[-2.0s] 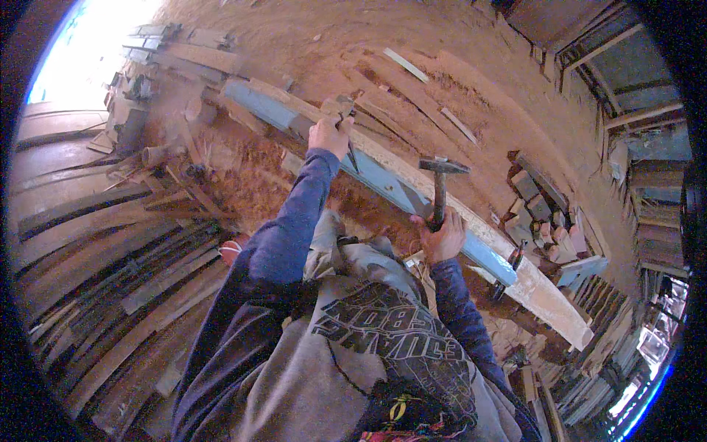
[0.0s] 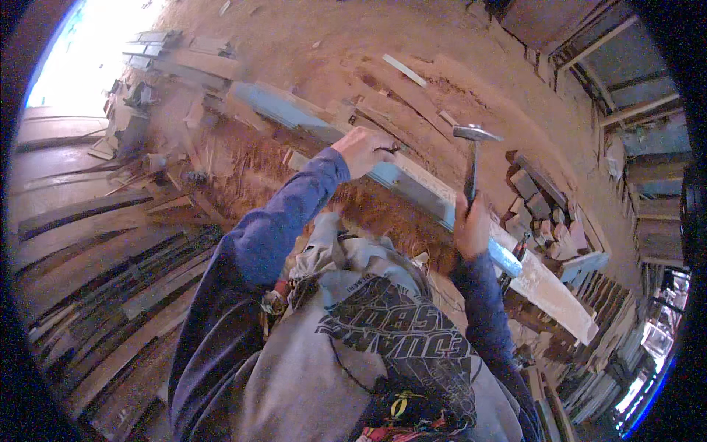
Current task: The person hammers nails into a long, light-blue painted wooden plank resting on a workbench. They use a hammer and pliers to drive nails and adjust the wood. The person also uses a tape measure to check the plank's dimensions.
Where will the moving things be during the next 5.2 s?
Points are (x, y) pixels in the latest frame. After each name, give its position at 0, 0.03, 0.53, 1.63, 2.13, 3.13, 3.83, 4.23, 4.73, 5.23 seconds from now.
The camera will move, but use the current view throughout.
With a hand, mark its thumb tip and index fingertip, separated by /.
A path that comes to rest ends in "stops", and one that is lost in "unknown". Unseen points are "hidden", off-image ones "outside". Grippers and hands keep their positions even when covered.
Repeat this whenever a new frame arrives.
hammer with dark handle: (472, 168) (471, 172) (457, 184) (527, 264) (527, 262) (516, 250) stops
black and orange pincers: (518, 250) (518, 250) (518, 250) (518, 250) (518, 250) (500, 262) (414, 227) (395, 229) (395, 203) (392, 175)
long light-blue wooden plank: (395, 179) (397, 180) (394, 177) (395, 177) (397, 178) (378, 158) (364, 149) (364, 141) (357, 146) (348, 139)
small dark metal nail punch: (386, 149) (387, 150) hidden (362, 165) (378, 167) hidden hidden hidden hidden hidden
left hand: (392, 156)/(387, 150) (394, 156)/(389, 151) (395, 134)/(391, 129) (363, 167)/(361, 161) (373, 171)/(366, 162) (363, 184)/(367, 147) (363, 177)/(372, 160) (352, 136)/(346, 112) (334, 150)/(338, 119) (334, 147)/(336, 120)
right hand: (453, 201)/(464, 200) (451, 198)/(464, 199) (432, 204)/(451, 204) (518, 269)/(521, 270) (500, 267)/(516, 264) (475, 274)/(488, 267) (394, 254)/(402, 260) (394, 249)/(392, 248) (402, 212)/(395, 222) (407, 177)/(403, 185)

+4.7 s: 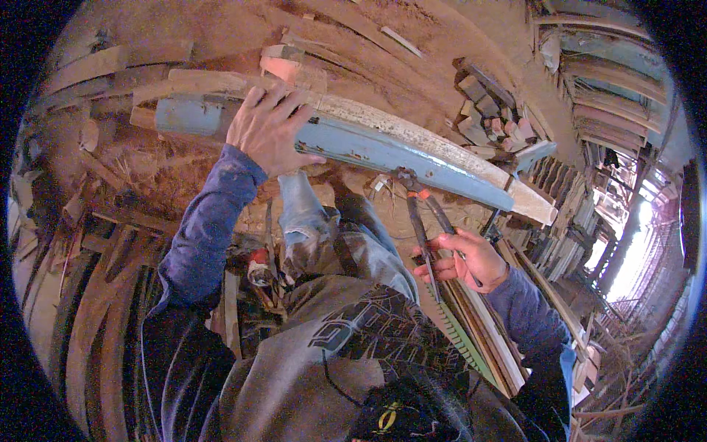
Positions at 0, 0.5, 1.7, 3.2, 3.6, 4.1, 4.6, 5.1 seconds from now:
black and orange pincers: (429, 221) (428, 201) (435, 190) (449, 201) (453, 225) (406, 269) (324, 303) (371, 265)
long light-blue wooden plank: (351, 145) (336, 137) (339, 135) (348, 135) (355, 125) (302, 100) stops
left hand: (316, 156)/(308, 106) (311, 149)/(306, 110) (313, 151)/(310, 108) (315, 150)/(301, 100) (321, 143)/(314, 95) (351, 256)/(362, 250) (228, 294)/(232, 292) (251, 277)/(256, 279)
right hand: (443, 236)/(426, 235) (449, 199)/(454, 220) (445, 191)/(436, 198) (482, 239)/(465, 215) (459, 244)/(460, 229) (442, 271)/(427, 252) (376, 295)/(347, 262) (396, 258)/(376, 227)

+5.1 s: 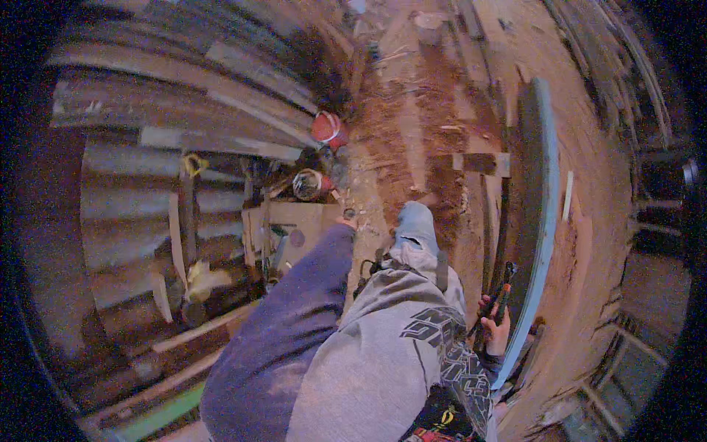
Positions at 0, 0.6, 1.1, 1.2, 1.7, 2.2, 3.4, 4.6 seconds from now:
hammer with dark handle: (504, 389) (504, 389) (504, 389) (504, 389) (497, 396) (540, 319) (560, 105) (487, 392)
black and orange pincers: (498, 298) (499, 399) (510, 374) stops
long light-blue wooden plank: (539, 227) (539, 227) (539, 227) (539, 227) (539, 227) (539, 227) (539, 227) (518, 246)
left hand: (354, 215)/(349, 221) (402, 176)/(394, 173) (432, 170)/(420, 162) (427, 169)/(415, 165) (404, 174)/(392, 175) (410, 179)/(398, 179) (428, 148)/(418, 148) (532, 197)/(558, 199)
right hand: (483, 319)/(492, 299) (486, 379)/(485, 383) (485, 361)/(490, 369) (480, 373)/(480, 384) (465, 404)/(466, 401) (519, 351)/(524, 350) (569, 128)/(572, 132) (467, 364)/(460, 371)

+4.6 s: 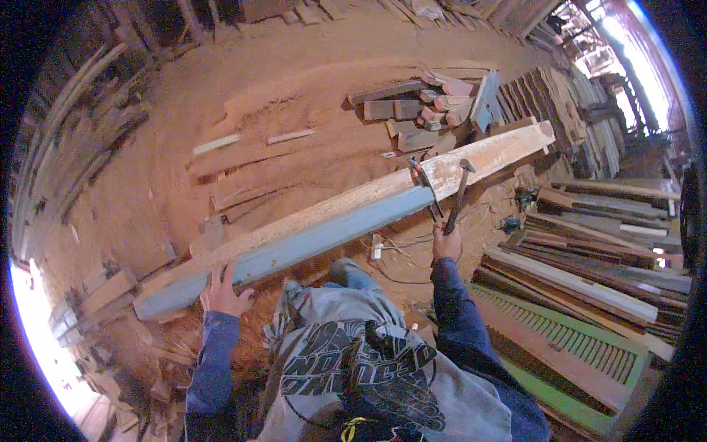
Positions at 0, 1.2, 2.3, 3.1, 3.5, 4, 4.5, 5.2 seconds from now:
hammer with dark handle: (458, 194) (466, 164) (466, 176) (356, 211) (277, 254) (240, 297) (395, 256) (426, 240)
long light-blue wooden plank: (296, 248) (323, 210) (337, 219) (319, 232) stops
small dark metal nail punch: hidden hidden hidden (267, 337) (266, 347) (265, 357) (255, 338) hidden
left hand: (246, 293)/(229, 263) (270, 233)/(256, 202) (314, 266)/(294, 208) (266, 328)/(264, 332) (308, 344)/(306, 345) (262, 350)/(263, 350) (252, 333)/(253, 332) (243, 332)/(242, 331)
right hand: (435, 226)/(445, 227) (455, 193)/(464, 190) (484, 195)/(484, 196) (389, 208)/(390, 197) (313, 246)/(318, 230) (275, 300)/(282, 288) (410, 285)/(413, 282) (419, 254)/(414, 258)

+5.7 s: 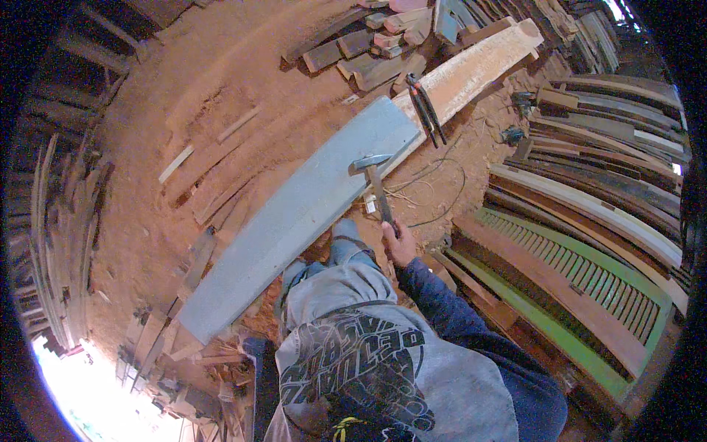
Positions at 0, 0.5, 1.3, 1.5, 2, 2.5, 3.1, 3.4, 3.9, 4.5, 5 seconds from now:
hammer with dark handle: (379, 193) (439, 97) (440, 65) (456, 76) (389, 171) (223, 305) (373, 129) (408, 112) (400, 143) (401, 157) (473, 181)
long light-blue wooden plank: (300, 210) (301, 209) (301, 216) (312, 216) (306, 227) (285, 224) (292, 214) (289, 210) (255, 253) (254, 270) (261, 258)
small dark metal nail punch: hidden hidden hidden (195, 348) (201, 341) hidden hidden hidden hidden (245, 246) (342, 152)
left hand: (245, 325)/(244, 324) (209, 333)/(207, 332) (184, 337)/(185, 337) (192, 339)/(193, 338) (198, 332)/(196, 330) (197, 333)/(201, 325) (284, 262)/(260, 242) (279, 239)/(274, 229) (236, 295)/(224, 282) (251, 245)/(253, 238) (354, 153)/(354, 149)
right hand: (386, 220)/(385, 225) (418, 126)/(428, 123) (430, 97)/(438, 97) (454, 108)/(459, 106) (431, 180)/(437, 182) (237, 304)/(246, 282) (373, 146)/(386, 151) (398, 129)/(397, 138) (396, 160)/(400, 172) (403, 200)/(403, 208) (463, 206)/(457, 212)

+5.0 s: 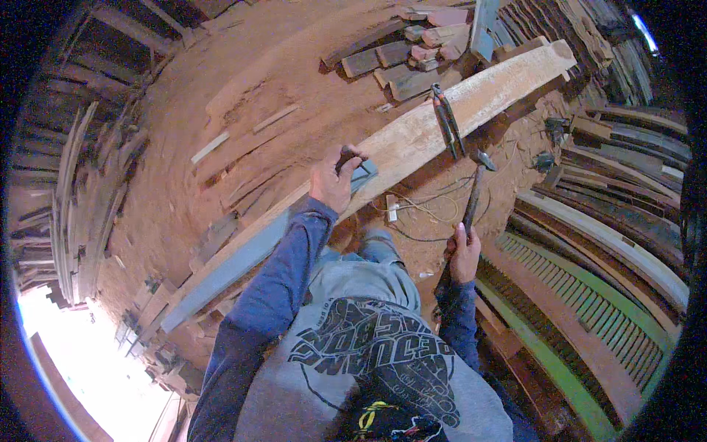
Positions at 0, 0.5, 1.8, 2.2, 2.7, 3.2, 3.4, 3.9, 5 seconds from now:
hammer with dark handle: (474, 199) (465, 196) (455, 241) (470, 241) (451, 250) (419, 224) (441, 222) (417, 158) (329, 155)
long light-blue wooden plank: (263, 243) (257, 246) (252, 246) (251, 248) (253, 246) (255, 247) (245, 255) (305, 210) (272, 225)
small dark metal nail punch: (347, 156) (365, 162) (387, 170) (386, 169) (387, 166) (388, 165) (380, 171) (362, 170) hidden
left hand: (357, 158)/(358, 154) (360, 171)/(373, 162) (389, 174)/(389, 175) (385, 174)/(385, 176) (380, 173)/(386, 173) (377, 169)/(388, 167) (381, 178)/(388, 168) (368, 181)/(371, 159) (278, 243)/(261, 217)
right hand: (461, 222)/(455, 228) (453, 232)/(448, 231) (425, 272)/(431, 262) (434, 275)/(435, 265) (418, 268)/(424, 259) (407, 255)/(420, 245) (421, 243)/(422, 239) (400, 187)/(406, 186) (345, 191)/(360, 187)

